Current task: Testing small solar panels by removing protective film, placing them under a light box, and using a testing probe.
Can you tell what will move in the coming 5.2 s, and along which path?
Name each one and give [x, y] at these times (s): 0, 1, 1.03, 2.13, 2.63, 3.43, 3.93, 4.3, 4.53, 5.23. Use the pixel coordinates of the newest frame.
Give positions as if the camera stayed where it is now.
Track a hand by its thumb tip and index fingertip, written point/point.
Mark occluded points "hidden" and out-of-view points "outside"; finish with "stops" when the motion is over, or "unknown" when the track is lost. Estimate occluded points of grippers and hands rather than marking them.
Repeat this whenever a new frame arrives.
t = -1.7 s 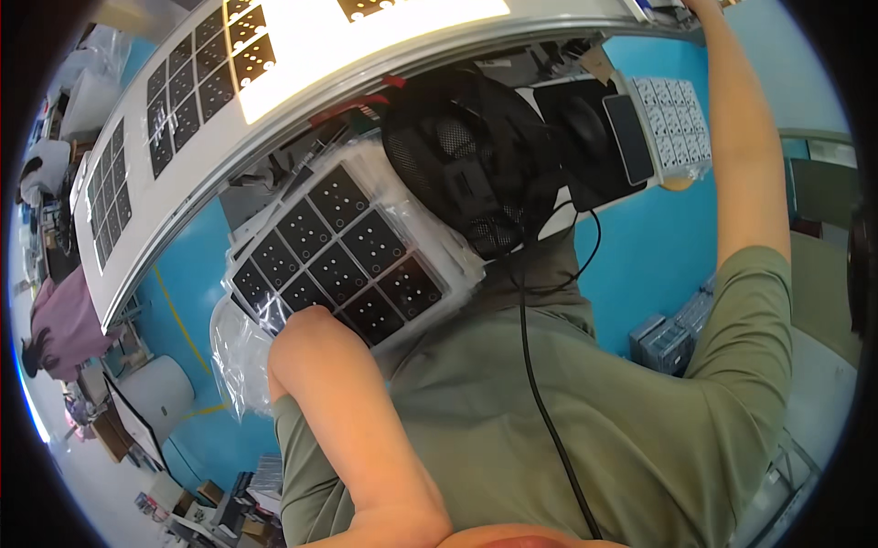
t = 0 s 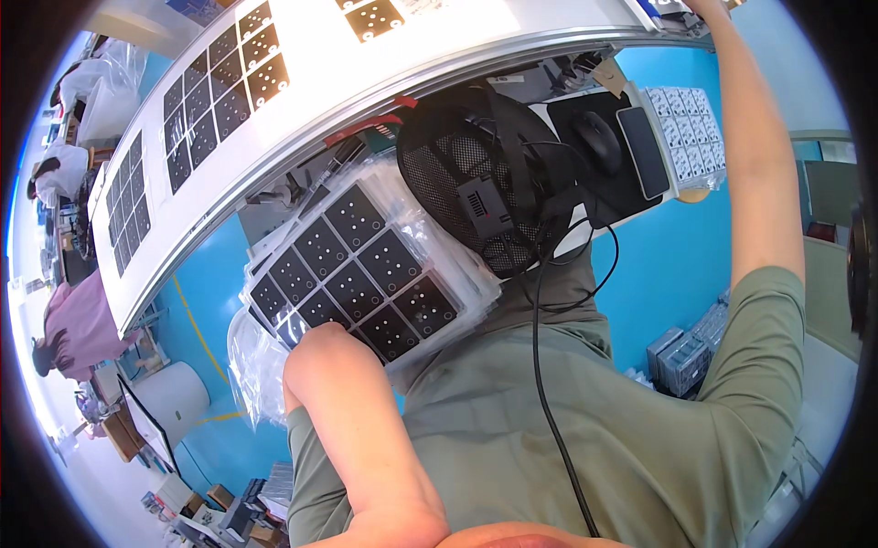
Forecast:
right hand: outside outside outside outside/[693, 3] outside/[698, 1] outside/[700, 7] outside/[697, 10] outside/[698, 3] outside/[696, 9] outside/[698, 11]

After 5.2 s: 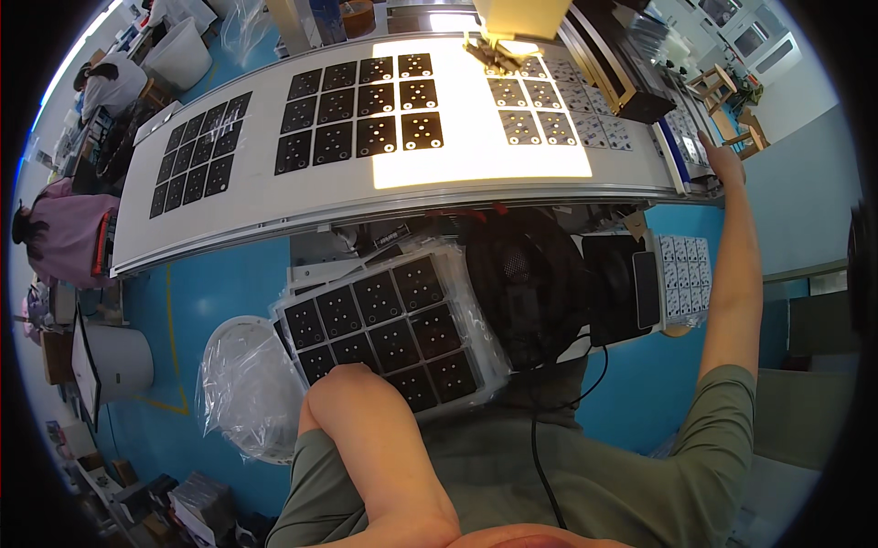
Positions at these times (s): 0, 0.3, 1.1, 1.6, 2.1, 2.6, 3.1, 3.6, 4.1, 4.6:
white patterned backing sheet: [689, 142] [690, 142] [679, 135] [694, 139] [693, 138] [694, 140] [771, 170] [751, 269] [680, 272] [679, 269]
right hand: [703, 132]/[719, 168] [703, 132]/[720, 164] [694, 129]/[710, 163] [722, 148]/[734, 157] [714, 156]/[733, 164] [719, 154]/[730, 166] [803, 182]/[805, 190] [796, 257]/[796, 257] [717, 291]/[717, 292] [722, 290]/[725, 292]

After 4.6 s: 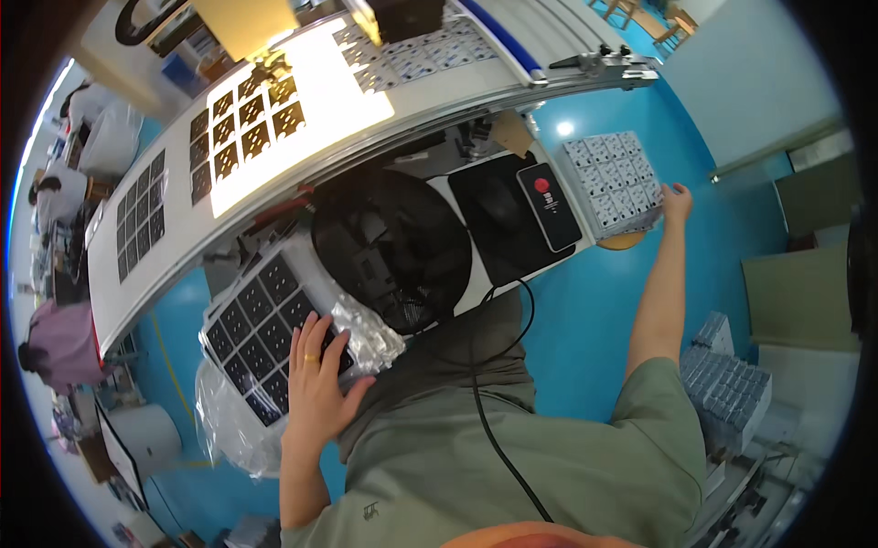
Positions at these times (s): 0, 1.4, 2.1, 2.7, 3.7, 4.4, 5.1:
sheet of twelve black panels: [272, 336] [270, 351] [267, 350] [269, 352] [274, 352] [288, 352] [287, 349]
left hand: [367, 376]/[348, 336] [361, 370]/[353, 371] [355, 370]/[346, 371] [328, 359]/[331, 361] [366, 364]/[352, 367] [255, 322]/[248, 320] [243, 301]/[238, 311]
right hand: [675, 186]/[680, 186] [383, 360]/[388, 355] [370, 362]/[374, 369] [369, 372]/[361, 330] [375, 360]/[385, 375] [390, 358]/[400, 376] [387, 356]/[397, 373]

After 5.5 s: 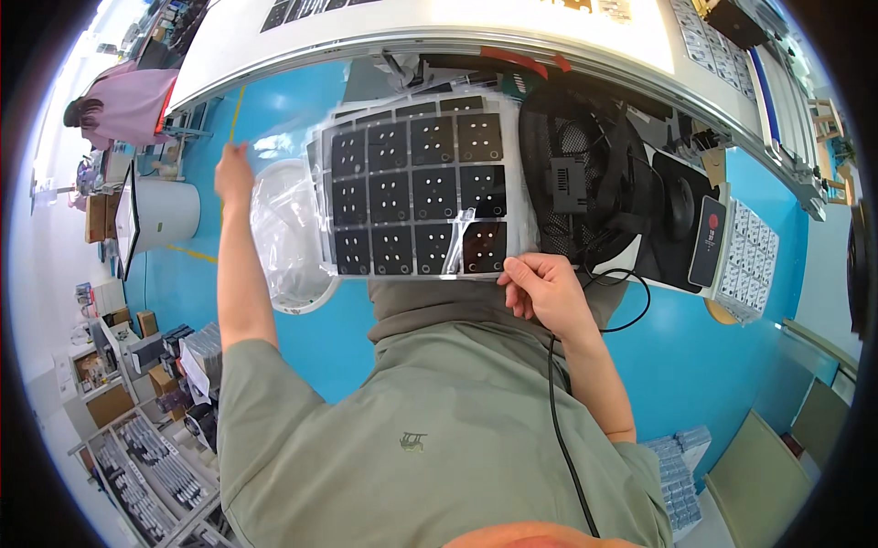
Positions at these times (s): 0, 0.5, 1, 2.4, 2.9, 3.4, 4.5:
sheet of twelve black panels: [417, 196] [413, 203] [405, 201] [399, 189] [427, 183] [448, 179] [417, 180]
clear protective film: [291, 145] [191, 200] [264, 237] [249, 243] stops
left hand: [248, 145]/[244, 156] [213, 204]/[208, 199] [277, 225]/[285, 234] [304, 245]/[314, 239] [405, 265]/[412, 265] [403, 250]/[397, 247] [222, 334]/[223, 326]
right hand: [513, 262]/[507, 286] [520, 265]/[514, 286] [529, 254]/[510, 259] [504, 272]/[483, 260] [540, 214]/[523, 218] [514, 208]/[513, 213] [526, 210]/[510, 208]

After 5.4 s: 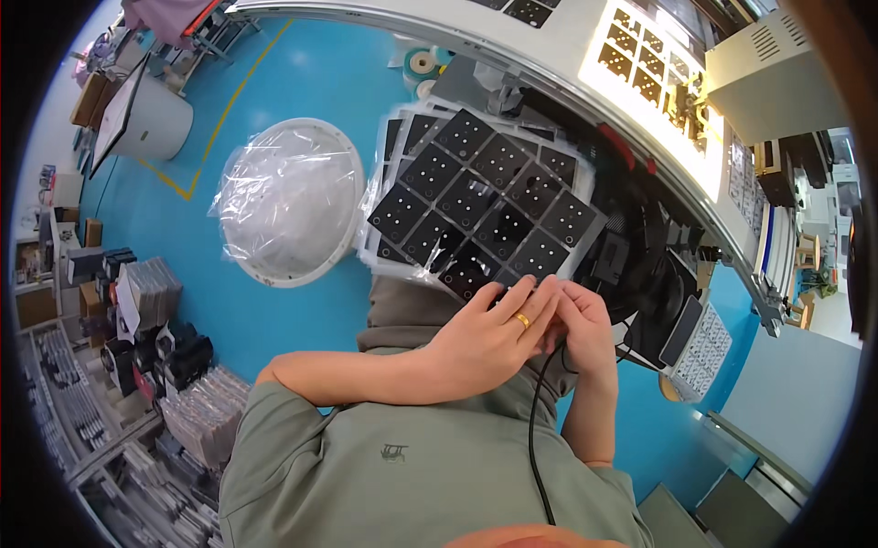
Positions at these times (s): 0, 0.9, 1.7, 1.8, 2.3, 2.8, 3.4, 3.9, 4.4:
sheet of twelve black panels: [484, 210] [485, 232] [488, 236] [487, 233] stops
white wiping cloth: [488, 81] [488, 81] [488, 81] [488, 81] [484, 111] [476, 157] [400, 73] [412, 98] [498, 240]
left hand: [524, 338]/[544, 298] [433, 312]/[438, 320] [414, 85]/[425, 78] [433, 79]/[442, 73] [435, 50]/[435, 44] [467, 167]/[478, 158] [397, 75]/[397, 71] [398, 97]/[398, 93] [474, 244]/[483, 235]
right hand: [562, 291]/[541, 299] [566, 297]/[553, 312] [569, 300]/[560, 318] [568, 299]/[559, 317] [562, 296]/[552, 314] stops

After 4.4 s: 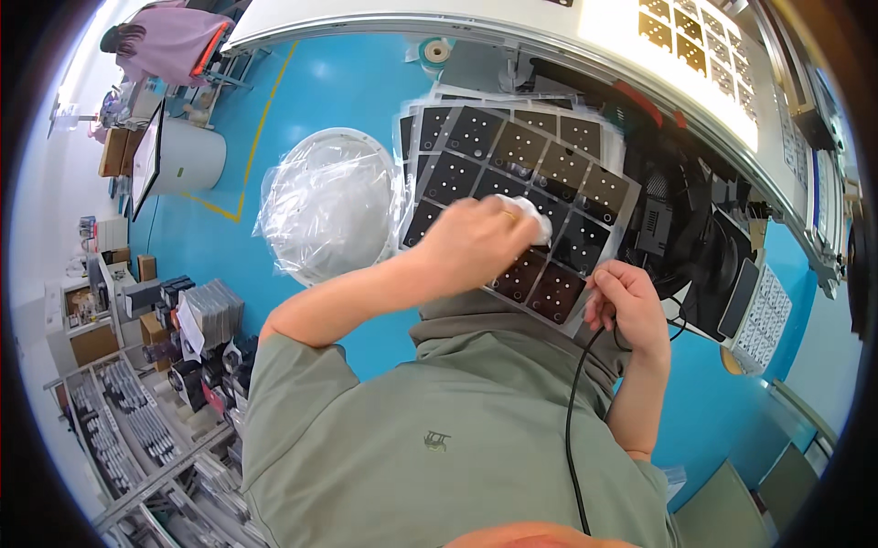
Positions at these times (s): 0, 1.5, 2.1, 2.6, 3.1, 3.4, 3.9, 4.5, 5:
sheet of twelve black panels: [516, 212] [517, 216] [511, 211] [521, 211] [476, 202] [253, 111] outside outside outside
white wiping cloth: [531, 219] [515, 120] [500, 69] stops
left hand: [507, 227]/[515, 216] [500, 115]/[491, 104] [463, 50]/[473, 43] [353, 205]/[390, 235] [336, 209]/[367, 183] [144, 176]/[162, 133] [204, 6]/outside [274, 0]/outside outside
right hand: [603, 271]/[594, 290] [603, 271]/[594, 290] [600, 277]/[587, 291] [627, 274]/[602, 265] [597, 287]/[576, 274] [612, 279]/[588, 268] [614, 267]/[594, 251] [621, 262]/[602, 251] [622, 261]/[603, 248]

